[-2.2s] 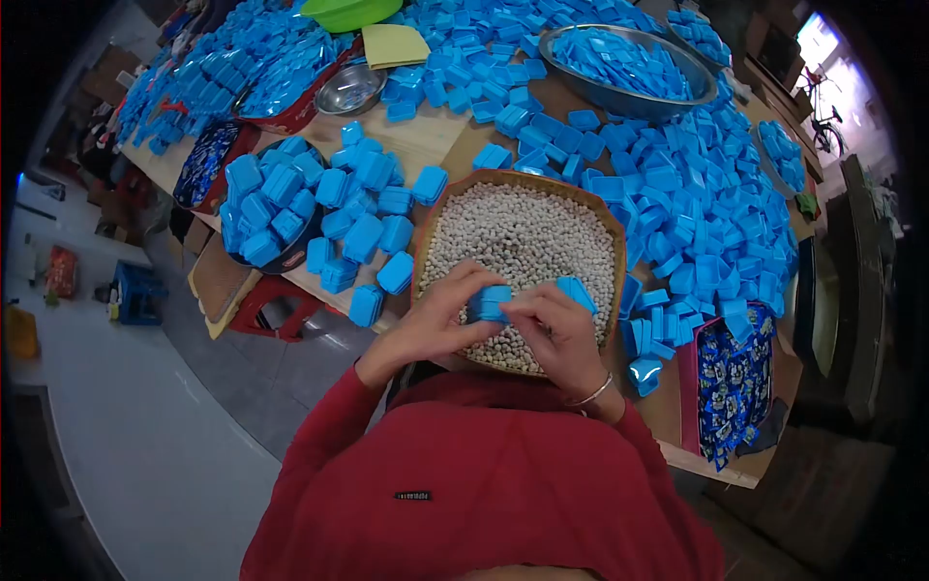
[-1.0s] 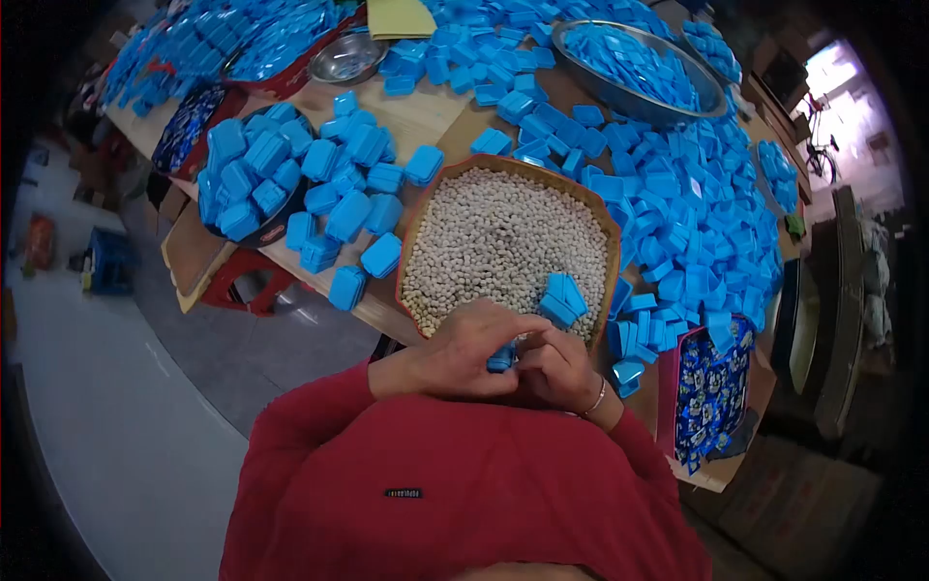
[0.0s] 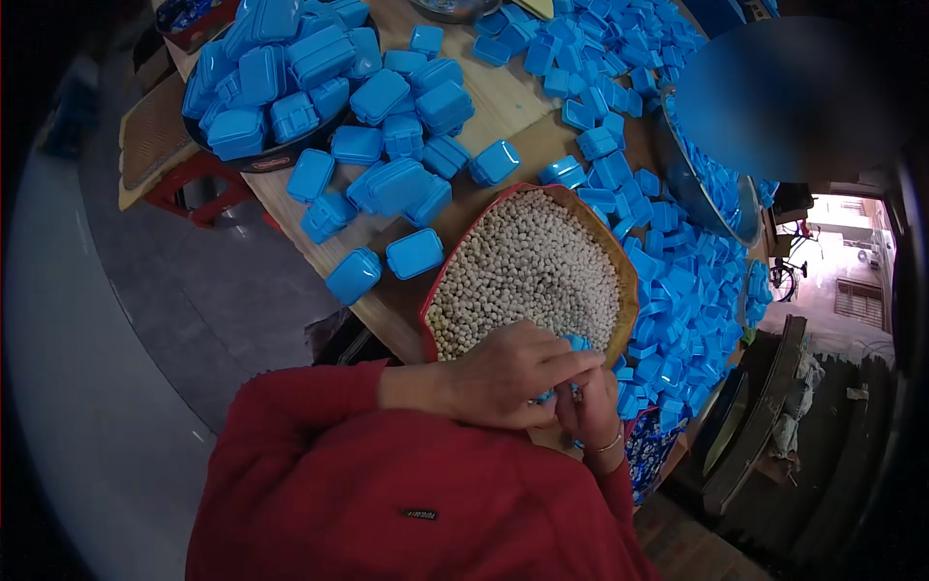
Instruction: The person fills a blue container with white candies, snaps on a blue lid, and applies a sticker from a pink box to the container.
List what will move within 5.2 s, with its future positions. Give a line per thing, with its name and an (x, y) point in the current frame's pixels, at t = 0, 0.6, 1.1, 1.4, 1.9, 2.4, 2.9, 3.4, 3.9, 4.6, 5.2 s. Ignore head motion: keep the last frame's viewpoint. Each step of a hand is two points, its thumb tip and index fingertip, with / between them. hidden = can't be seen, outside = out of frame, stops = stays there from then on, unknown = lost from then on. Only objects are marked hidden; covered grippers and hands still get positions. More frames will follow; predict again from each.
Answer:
closed blue plastic box: (546, 392) (488, 260) hidden hidden hidden hidden hidden hidden hidden hidden hidden
blue plastic candy container: (569, 361) (566, 363) (551, 349) (558, 322) (532, 344) (494, 313) (517, 323) (519, 323) (515, 336) (527, 354) (556, 371)
empty blue plastic container: (578, 344) (575, 354) (565, 352) (610, 321) (613, 303) (608, 267) stops
empty blue plastic container: (574, 356) (571, 357) (561, 352) (609, 330) (596, 328) (601, 319) stops
blue plastic upper tray: hidden hidden hidden hidden hidden hidden hidden hidden hidden (685, 377) (603, 408)
left hand: (554, 399)/(604, 355) (514, 270)/(515, 219) (569, 391)/(589, 343) (568, 350)/(601, 301) (559, 368)/(565, 298) (502, 347)/(521, 304) (525, 355)/(542, 320) (523, 355)/(549, 317) (521, 372)/(547, 337) (539, 391)/(565, 358) (573, 415)/(600, 383)
right hand: (554, 382)/(563, 376) (584, 359)/(606, 335) (584, 369)/(596, 348) (622, 335)/(626, 329) (618, 319)/(620, 318) (567, 291)/(564, 273) (559, 347)/(564, 326) (557, 358)/(557, 349) (601, 390)/(610, 384) (684, 386)/(686, 383) (598, 429)/(624, 408)

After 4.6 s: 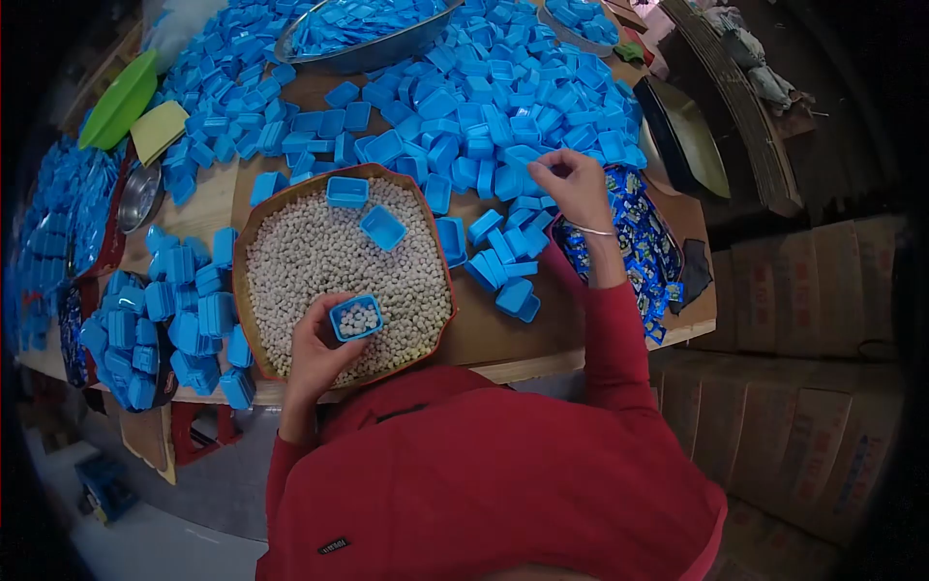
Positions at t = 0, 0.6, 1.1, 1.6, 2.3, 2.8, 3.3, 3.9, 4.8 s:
blue plastic candy container: (356, 318) (365, 312) (367, 318) (364, 321) (374, 306) (388, 300) (391, 305) (379, 305) (372, 305)
blue plastic upper tray: (525, 160) (382, 309) (395, 310) (391, 308) (383, 322) (397, 314) (373, 310) (371, 315) (380, 318)
dark blue printed sticker packet: hidden hidden hidden hidden hidden hidden hidden (613, 210) (441, 302)
left hand: (364, 340)/(354, 298) (383, 335)/(377, 288) (392, 347)/(384, 292) (387, 347)/(379, 291) (381, 326)/(378, 295) (386, 312)/(390, 290) (388, 314)/(381, 287) (386, 317)/(374, 293) (379, 324)/(377, 292)
right hand: (532, 167)/(538, 162) (421, 321)/(385, 291) (415, 334)/(411, 320) (407, 337)/(413, 321) (392, 322)/(383, 286) (432, 296)/(439, 273) (603, 241)/(605, 239) (601, 215)/(611, 206) (463, 299)/(453, 274)

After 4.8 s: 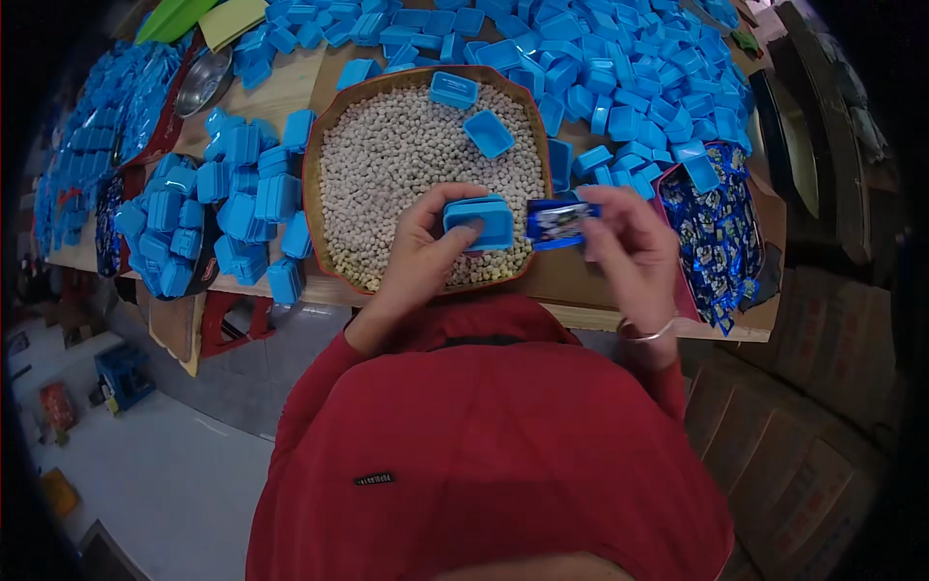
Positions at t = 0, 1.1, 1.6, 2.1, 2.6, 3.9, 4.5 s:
blue plastic candy container: (473, 209) (478, 210) (464, 211) (462, 207) (442, 195) (433, 183) (430, 179)
blue plastic upper tray: (479, 225) (513, 201) (492, 201) (492, 200) (461, 211) (453, 209) (449, 201)
dark blue printed sticker packet: (560, 222) (525, 198) (503, 191) (482, 199) (462, 207) hidden hidden
left hand: (477, 232)/(481, 196) (506, 248)/(502, 174) (493, 251)/(490, 174) (486, 256)/(483, 165) (478, 239)/(465, 176) (468, 218)/(421, 159) (457, 210)/(418, 158)
right hand: (585, 226)/(580, 196) (531, 230)/(521, 165) (515, 225)/(499, 170) (516, 228)/(497, 169) (494, 238)/(470, 190) (481, 205)/(497, 194) (474, 201)/(489, 191)

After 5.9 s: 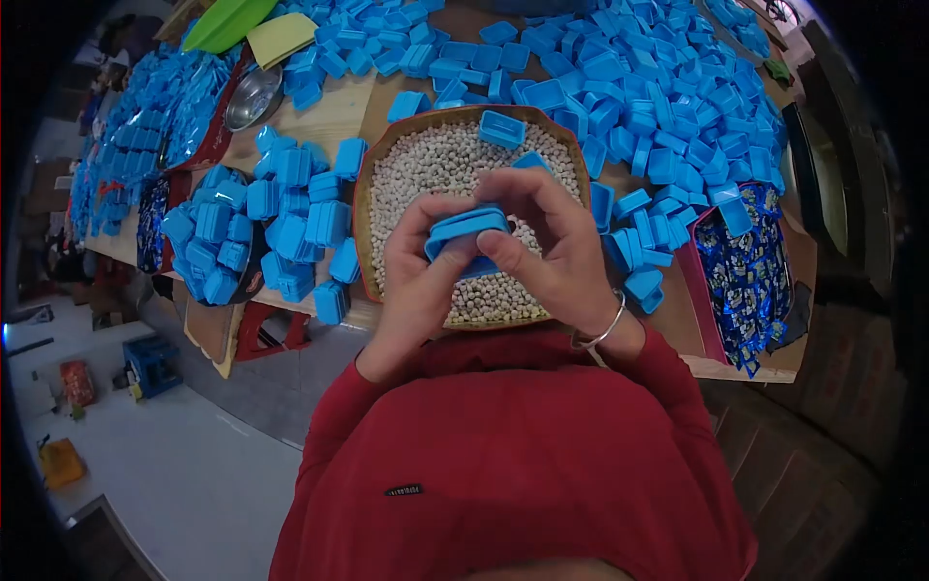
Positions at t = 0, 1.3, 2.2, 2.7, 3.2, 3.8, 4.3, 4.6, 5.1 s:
blue plastic candy container: (464, 216) (459, 202) (420, 233) (471, 271) (467, 270) (467, 251) (454, 251) (442, 257) (441, 238)
blue plastic upper tray: (467, 243) (457, 215) (419, 231) (472, 275) (469, 274) (469, 262) (459, 262) (455, 263) (442, 239)
dark blue printed sticker packet: hidden (459, 216) (421, 231) hidden hidden hidden hidden (454, 269) (442, 236)
blue lid with side tabs: hidden hidden (527, 233) (473, 279) (469, 276) (472, 273) (461, 269) (485, 231) (510, 233)
left hand: (473, 239)/(466, 203) (458, 214)/(460, 190) (431, 265)/(422, 208) (492, 307)/(485, 243) (489, 306)/(481, 241) (461, 286)/(471, 238) (447, 278)/(464, 231) (420, 248)/(451, 211) (461, 249)/(449, 212)
right hand: (478, 254)/(488, 184) outside (541, 253)/(537, 227) (512, 297)/(483, 275) (509, 295)/(484, 273) (488, 281)/(489, 231) (482, 267)/(485, 233) (539, 215)/(531, 220) (547, 208)/(542, 192)

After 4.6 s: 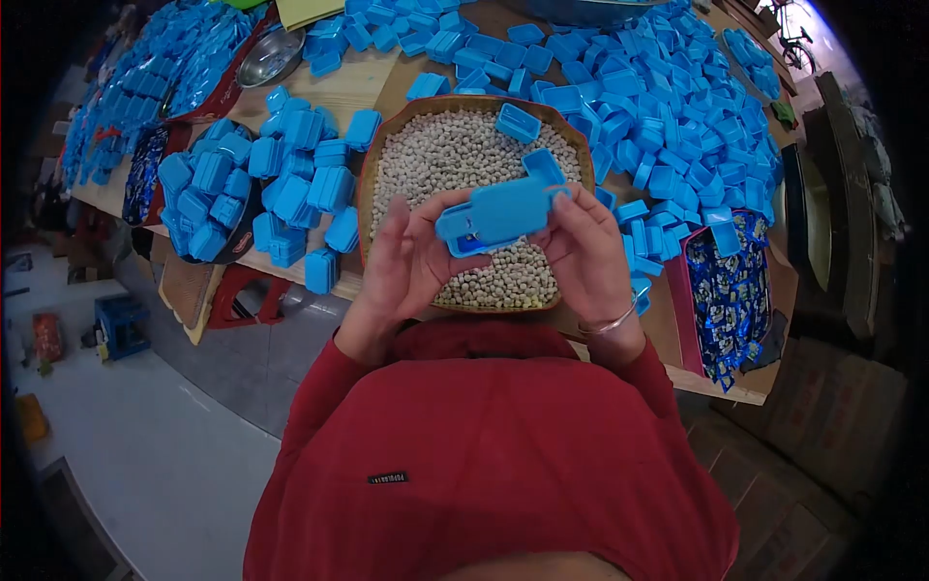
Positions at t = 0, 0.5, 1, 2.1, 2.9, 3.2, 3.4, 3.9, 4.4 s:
blue plastic candy container: (462, 228) (454, 214) (463, 219) (473, 222) (478, 243) (477, 242) (475, 250) (472, 234) (454, 232)
blue plastic upper tray: (473, 235) (454, 215) (467, 223) (476, 230) (484, 247) (482, 246) (476, 254) (475, 243) (458, 243)
dark blue printed sticker packet: (472, 241) (455, 212) hidden hidden hidden hidden hidden hidden hidden
blue lid with side tabs: (507, 209) (526, 216) (481, 227) (480, 234) (488, 253) (486, 252) (480, 261) (478, 252) (466, 250)
left hand: (444, 214)/(474, 186) (473, 227)/(465, 190) (480, 267)/(479, 197) (483, 251)/(490, 206) (486, 274)/(492, 224) (486, 271)/(492, 219) (480, 270)/(492, 229) (481, 262)/(486, 216) (448, 241)/(460, 205)
right hand: (561, 201)/(551, 205) (564, 198)/(561, 182) (522, 215)/(522, 202) (513, 227)/(528, 227) (504, 244)/(503, 202) (497, 257)/(501, 208) (489, 266)/(494, 215) (482, 269)/(495, 217) (477, 270)/(489, 207)

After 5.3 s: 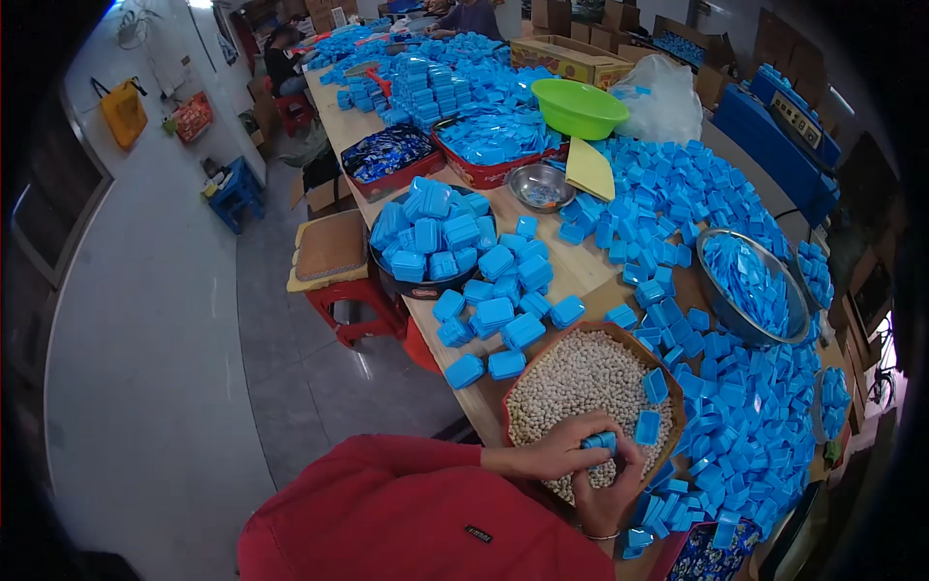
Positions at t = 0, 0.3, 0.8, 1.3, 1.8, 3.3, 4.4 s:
blue plastic candy container: (599, 440) (592, 432) (599, 440) (598, 463) (596, 461) (605, 481) (612, 462)
blue plastic upper tray: (599, 443) (592, 435) (589, 449) (588, 473) (585, 472) (595, 497) (603, 474)
blue lid with side tabs: (598, 447) (591, 438) (583, 455) (579, 481) (578, 480) (588, 504) (597, 482)
left hand: (607, 458)/(619, 444) (599, 449)/(611, 431) (600, 467)/(620, 433) (602, 481)/(620, 454) (602, 482)/(617, 452) (588, 503)/(631, 484) (596, 495)/(646, 438)
right hand: (579, 464)/(616, 441) (573, 453)/(606, 438) (604, 468)/(615, 460) (601, 480)/(613, 477) (597, 480)/(611, 475) (604, 500)/(621, 502) (621, 487)/(630, 481)

